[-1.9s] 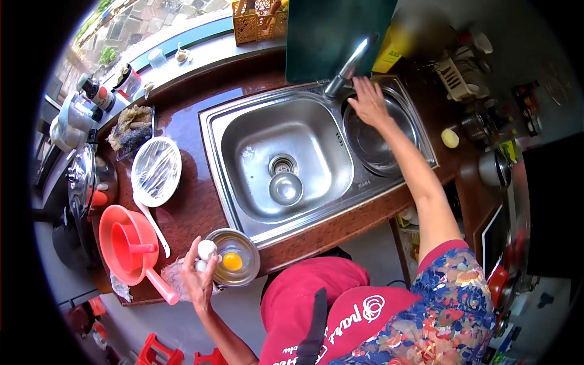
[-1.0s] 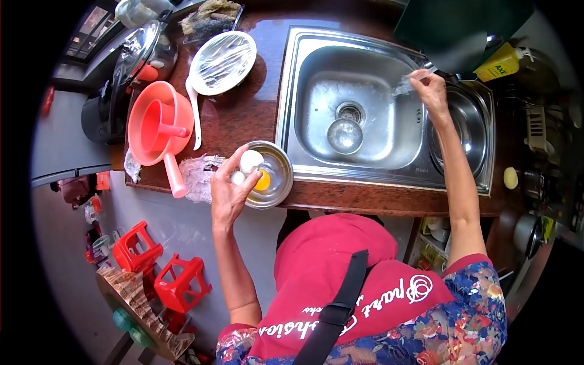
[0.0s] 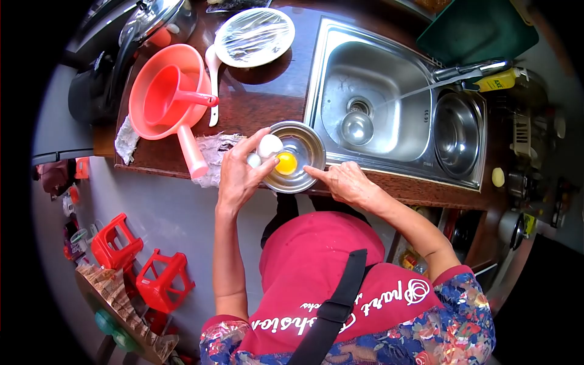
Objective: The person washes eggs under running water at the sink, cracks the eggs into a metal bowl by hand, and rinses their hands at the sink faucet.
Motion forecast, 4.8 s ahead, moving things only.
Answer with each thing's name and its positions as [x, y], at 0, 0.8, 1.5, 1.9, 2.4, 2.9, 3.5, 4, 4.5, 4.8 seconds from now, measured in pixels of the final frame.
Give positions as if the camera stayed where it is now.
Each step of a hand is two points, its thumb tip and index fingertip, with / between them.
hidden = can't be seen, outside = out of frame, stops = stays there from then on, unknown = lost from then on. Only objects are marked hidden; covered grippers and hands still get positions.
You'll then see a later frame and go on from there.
right hand: [332, 182]/[307, 164] [326, 179]/[310, 165] [325, 178]/[308, 164] [390, 119]/[393, 93] [447, 90]/[458, 78] [341, 174]/[321, 152] [328, 172]/[307, 159] [326, 171]/[308, 160] [327, 170]/[314, 168] [331, 167]/[316, 160]

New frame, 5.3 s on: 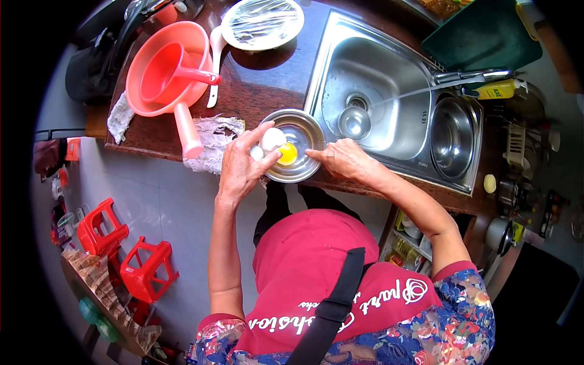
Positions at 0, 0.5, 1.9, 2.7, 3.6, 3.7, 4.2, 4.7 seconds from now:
right hand: [327, 157]/[313, 153] [329, 158]/[318, 154] [328, 156]/[312, 147] [332, 154]/[312, 147] [330, 154]/[309, 143] [330, 154]/[311, 142] [334, 152]/[322, 145] [333, 148]/[327, 146]

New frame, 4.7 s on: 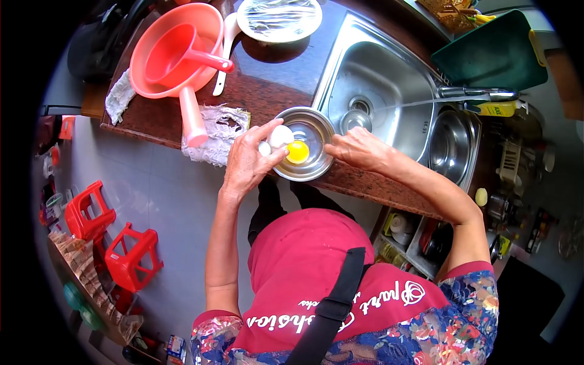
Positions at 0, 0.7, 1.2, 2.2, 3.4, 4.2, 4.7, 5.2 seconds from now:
white eggshell: [281, 137] [292, 133] [304, 134] [318, 135] [322, 133] [322, 133] [306, 121] [320, 128]
pale green egg: [265, 149] [274, 145] [288, 146] [305, 149] [300, 139] [264, 154] [253, 156] [249, 155]
left hand: [281, 152]/[278, 122] [295, 149]/[290, 119] [311, 146]/[302, 120] [323, 148]/[316, 119] [321, 152]/[319, 105] [275, 122]/[283, 123] [269, 135]/[273, 129] [266, 136]/[270, 130]
right hand: [339, 150]/[333, 147] [349, 152]/[347, 148] [424, 97]/[422, 98] [468, 122]/[472, 118] [319, 139]/[314, 107] [323, 141]/[320, 127] [306, 132]/[305, 123] [318, 144]/[322, 116]

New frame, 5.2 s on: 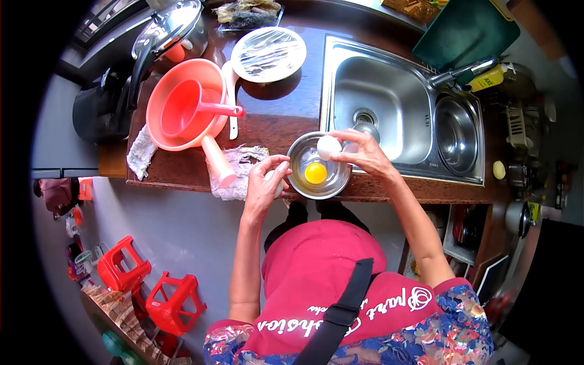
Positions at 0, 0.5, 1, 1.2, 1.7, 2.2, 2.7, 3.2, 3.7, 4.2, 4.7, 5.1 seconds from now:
white eggshell: [330, 147] [362, 138] [345, 144] [334, 149] [360, 149] [346, 158] [361, 153] [358, 149] [344, 155] [361, 154] [348, 159] [357, 159]
pale green egg: [275, 183] [279, 185] [279, 188] [282, 190] [283, 192] [290, 196] [301, 214] stops
left hand: [286, 164]/[288, 159] [289, 166]/[292, 162] [290, 169]/[292, 165] [292, 170]/[295, 166] [294, 171]/[297, 170] [297, 174]/[301, 172] [310, 192]/[312, 188] stops
right hand: [332, 160]/[330, 136] [362, 160]/[365, 121] [344, 163]/[354, 129] [337, 165]/[348, 137] [365, 164]/[358, 136] [344, 168]/[348, 152] [367, 172]/[355, 151] [359, 161]/[355, 142] [342, 158]/[349, 143] [362, 168]/[357, 147] [345, 165]/[351, 152] [358, 174]/[354, 151]

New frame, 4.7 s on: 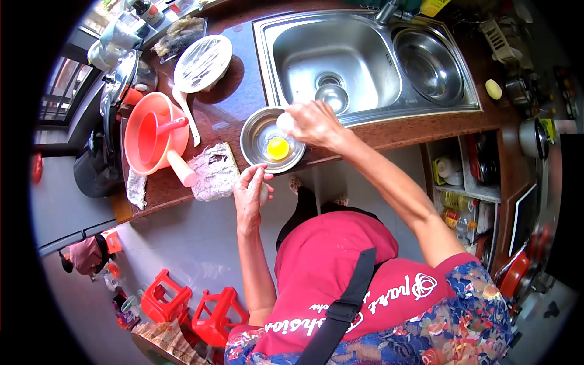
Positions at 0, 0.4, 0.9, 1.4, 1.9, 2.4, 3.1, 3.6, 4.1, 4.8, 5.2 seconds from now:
white eggshell: [287, 122] [271, 117] [282, 131] [251, 87] [288, 127] [269, 106] [231, 77] [241, 77] [236, 75] [288, 121] [267, 88]
pale green egg: [263, 193] [265, 191] [264, 193] [265, 193] [263, 197] [268, 193] [269, 196] hidden hidden [269, 200] [274, 198]
right hand: [284, 129]/[289, 115] [270, 130]/[272, 111] [278, 137]/[279, 120] [249, 109]/[253, 68] [281, 139]/[283, 119] [267, 119]/[271, 95] [229, 102]/[236, 55] [238, 101]/[241, 59] [232, 100]/[238, 55] [284, 131]/[291, 117] [267, 100]/[269, 82]

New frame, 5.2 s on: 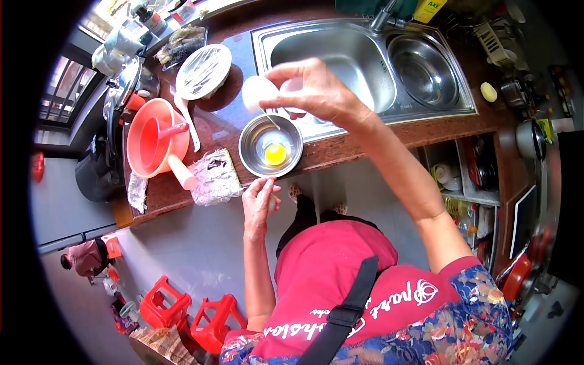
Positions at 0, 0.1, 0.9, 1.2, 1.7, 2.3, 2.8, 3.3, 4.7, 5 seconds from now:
white eggshell: [262, 93] [251, 86] [306, 124] [339, 112] [449, 179] [407, 154] hidden hidden hidden hidden
pale green egg: [271, 202] [271, 201] [273, 206] [283, 202] [346, 197] [361, 202] [345, 184] [338, 162] [270, 114] [274, 122]
left hand: [271, 180]/[275, 178] [272, 180]/[275, 179] [272, 183]/[275, 182] [285, 179]/[286, 177] [355, 175]/[355, 176] [369, 181]/[366, 181] [327, 153]/[344, 155] [297, 135]/[302, 134] [274, 116]/[277, 106] [277, 122]/[276, 116]
right hand: [262, 104]/[264, 88] [253, 96]/[252, 80] [304, 126]/[307, 119] [352, 98]/[329, 99] [460, 180]/[447, 165] [421, 157]/[407, 159] [361, 188]/[363, 172] [331, 174]/[343, 148] [271, 110]/[273, 109] [275, 119]/[275, 116]

